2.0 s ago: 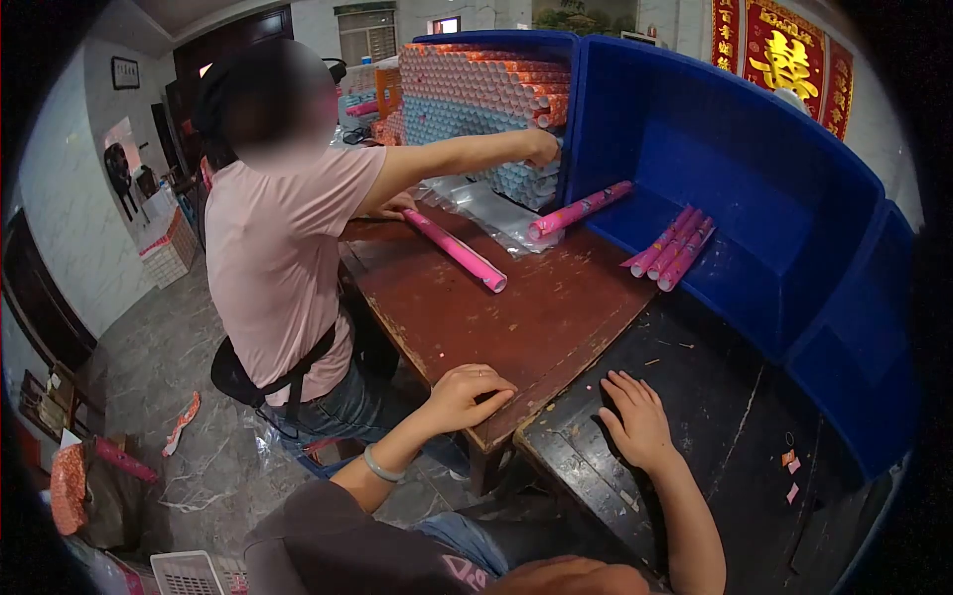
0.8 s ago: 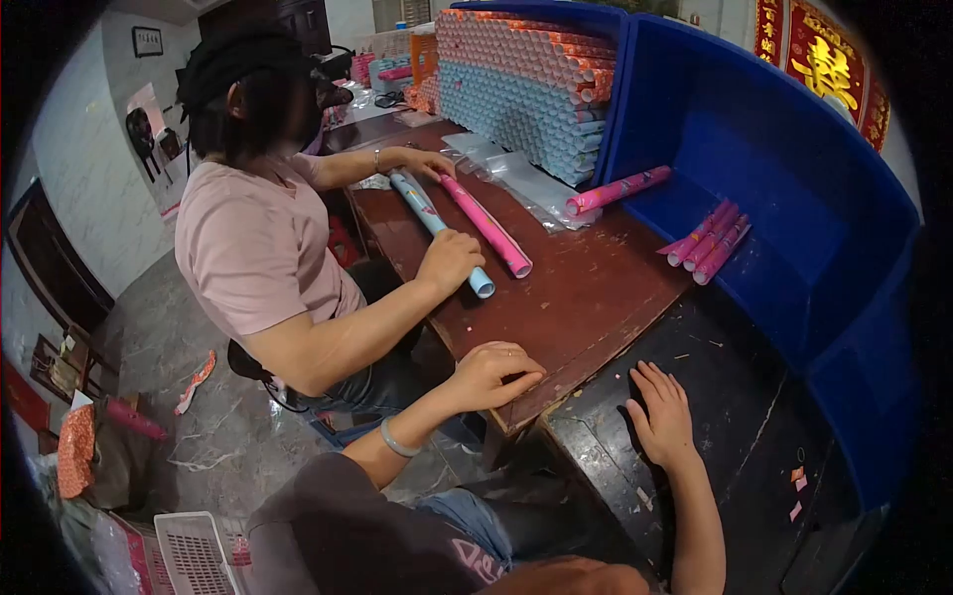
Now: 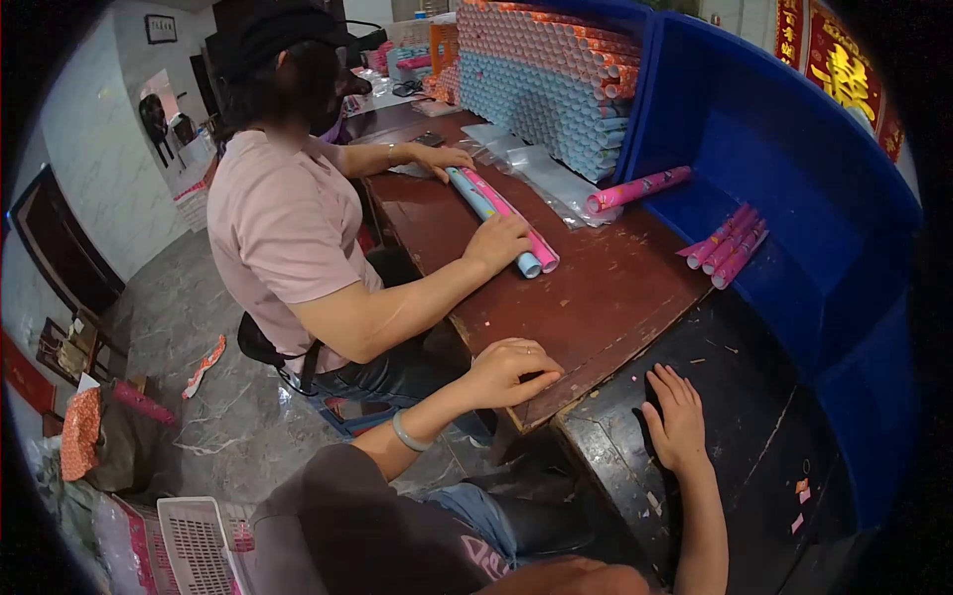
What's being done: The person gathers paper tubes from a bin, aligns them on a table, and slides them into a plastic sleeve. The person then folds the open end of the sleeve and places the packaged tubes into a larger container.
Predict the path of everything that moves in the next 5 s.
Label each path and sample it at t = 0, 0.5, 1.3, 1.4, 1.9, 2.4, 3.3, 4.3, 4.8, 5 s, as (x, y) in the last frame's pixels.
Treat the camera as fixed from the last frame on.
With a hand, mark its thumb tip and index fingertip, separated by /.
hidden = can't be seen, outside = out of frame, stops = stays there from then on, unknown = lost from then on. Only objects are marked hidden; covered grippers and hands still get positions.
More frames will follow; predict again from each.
left hand: (555, 379)/(556, 375) (555, 378)/(556, 374) (554, 379)/(557, 374) (554, 379)/(557, 373) (554, 379)/(557, 375) (554, 378)/(557, 374) (554, 377)/(556, 373) (553, 384)/(555, 377) (544, 395)/(552, 380) (542, 402)/(550, 387)

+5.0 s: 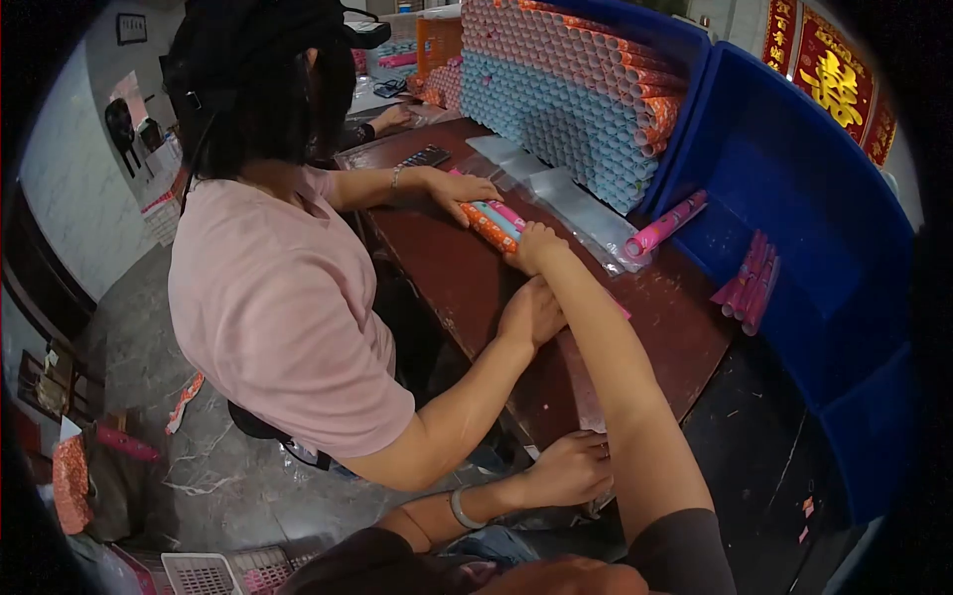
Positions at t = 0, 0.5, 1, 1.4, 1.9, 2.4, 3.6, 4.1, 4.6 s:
bundle of pink, blue and orange paper tubes: (539, 256) (587, 294) (660, 423) (684, 460) (700, 463) (711, 465) (714, 476) (718, 480) (706, 482)
clear plastic sleeve: hidden hidden hidden hidden hidden (620, 232) (658, 330) (597, 395) (597, 395)
left hand: (608, 482)/(614, 466) (623, 469)/(623, 461) (648, 466)/(683, 397) (642, 469)/(672, 413) (657, 455)/(678, 408) (639, 272)/(637, 253) (619, 373)/(624, 351) (668, 471)/(709, 409) (658, 477)/(685, 433)
right hand: (503, 263)/(533, 230) (567, 305)/(586, 272) (671, 473)/(697, 426) (693, 510)/(719, 463) (670, 466)/(695, 425) (691, 472)/(719, 433) (693, 477)/(724, 437) (693, 479)/(723, 439) (680, 489)/(709, 445)

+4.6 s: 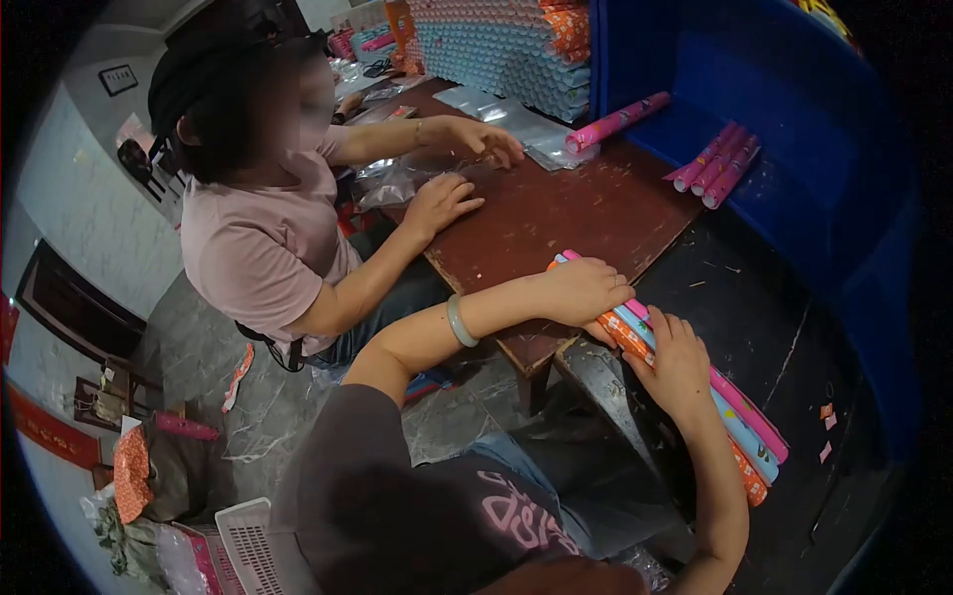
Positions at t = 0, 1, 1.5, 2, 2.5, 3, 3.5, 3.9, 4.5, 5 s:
bundle of pink, blue and orange paper tubes: (673, 360) (623, 313) (624, 311) (615, 297) (617, 299) (628, 310) (622, 293) (644, 322) (660, 333) (713, 386)
clear plastic sleeve: (395, 181) (395, 181) (395, 181) (395, 181) (395, 181) (395, 181) (395, 181) (395, 181) (492, 235) (598, 282)
left hand: (604, 345)/(626, 295) (562, 303)/(576, 262) (561, 299)/(574, 258) (551, 285)/(561, 247) (554, 284)/(567, 245) (558, 290)/(575, 254) (564, 258)/(568, 239) (583, 297)/(597, 256) (537, 267)/(576, 230) (658, 384)/(697, 344)
right hand: (632, 358)/(656, 308) (660, 385)/(696, 341) (659, 385)/(695, 342) (652, 371)/(685, 327) (655, 372)/(689, 328) (667, 383)/(699, 338) (667, 370)/(702, 324) (672, 394)/(710, 348) (673, 390)/(710, 348) (722, 452)/(763, 415)

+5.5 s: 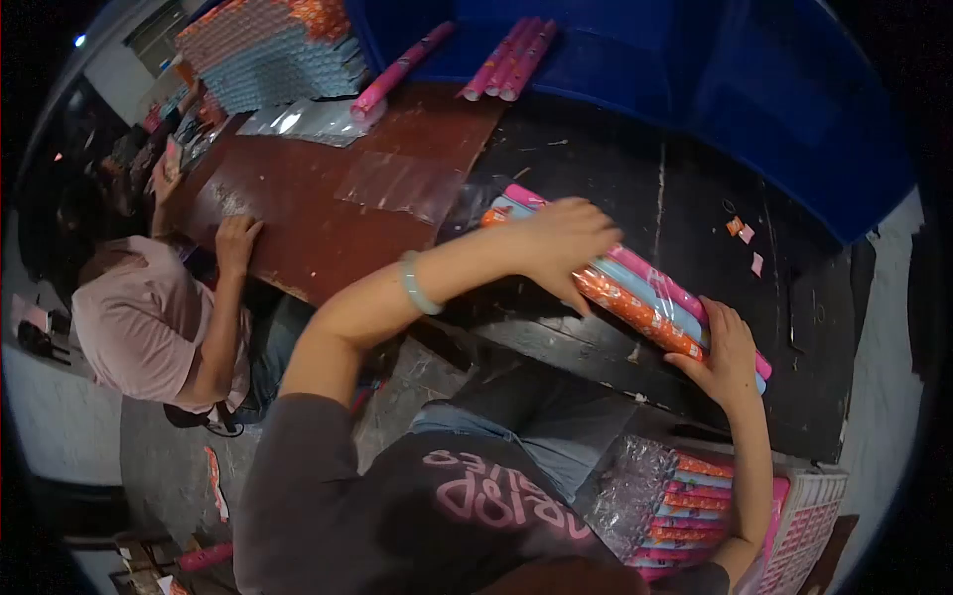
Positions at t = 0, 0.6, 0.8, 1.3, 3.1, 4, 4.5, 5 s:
bundle of pink, blue and orange paper tubes: (633, 287) (555, 265) (514, 261) (523, 271) (531, 275) (526, 274) (524, 274) (529, 332)
clear plastic sleeve: (499, 220) (546, 261) (517, 267) (567, 282) (519, 265) (517, 267) (517, 268) (555, 342)
left hand: (582, 311)/(618, 233) (633, 346)/(647, 290) (654, 367)/(665, 327) (593, 336)/(622, 233) (556, 323)/(559, 236) (556, 325)/(559, 236) (555, 321)/(557, 237) (524, 378)/(572, 297)
right hand: (672, 360)/(706, 298) (742, 366)/(742, 325) (713, 353)/(695, 305) (712, 353)/(757, 320) (701, 351)/(700, 358) (700, 334)/(698, 336) (692, 324)/(692, 333) (715, 531)/(693, 500)

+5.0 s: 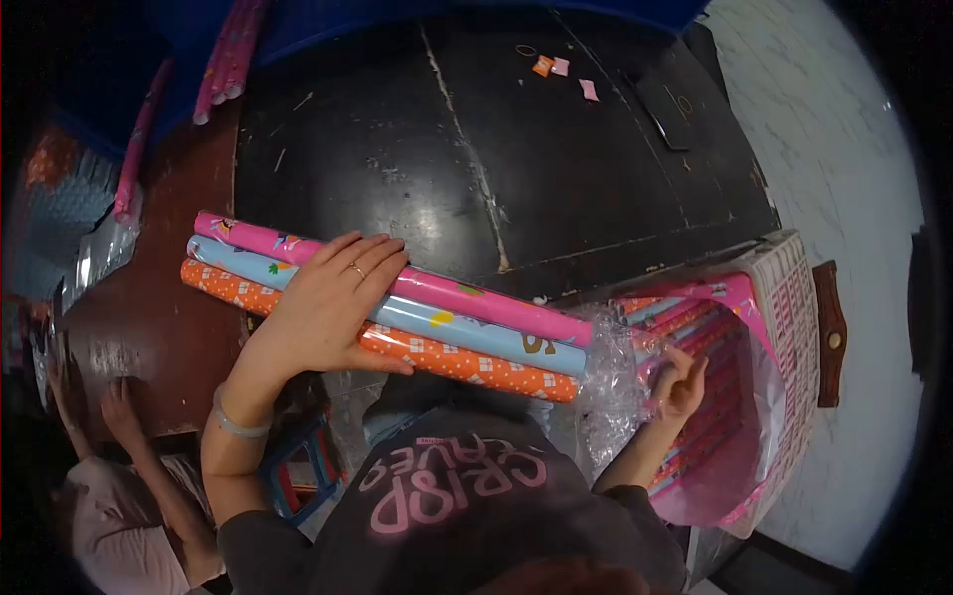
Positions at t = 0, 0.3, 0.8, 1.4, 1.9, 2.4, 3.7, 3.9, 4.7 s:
bundle of pink, blue and orange paper tubes: (387, 309) (400, 315) (408, 328) (612, 409) (680, 408) (677, 394) hidden hidden hidden
clear plastic sleeve: (410, 315) (422, 321) (422, 335) (609, 415) (674, 411) (670, 397) hidden hidden hidden
left hand: (410, 364)/(398, 252) (402, 368)/(409, 254) (432, 445)/(443, 401) (618, 452)/(621, 442) (628, 451)/(628, 444) (595, 441)/(596, 436) (488, 430)/(509, 402) (389, 461)/(414, 429) (194, 202)/(203, 191)
right hand: (705, 363)/(662, 350) (640, 347)/(637, 304) (575, 430)/(558, 430) (535, 527)/(536, 511) (629, 437)/(623, 428) (635, 416)/(625, 413) (644, 238)/(649, 216) (592, 239)/(587, 208) (293, 243)/(277, 245)

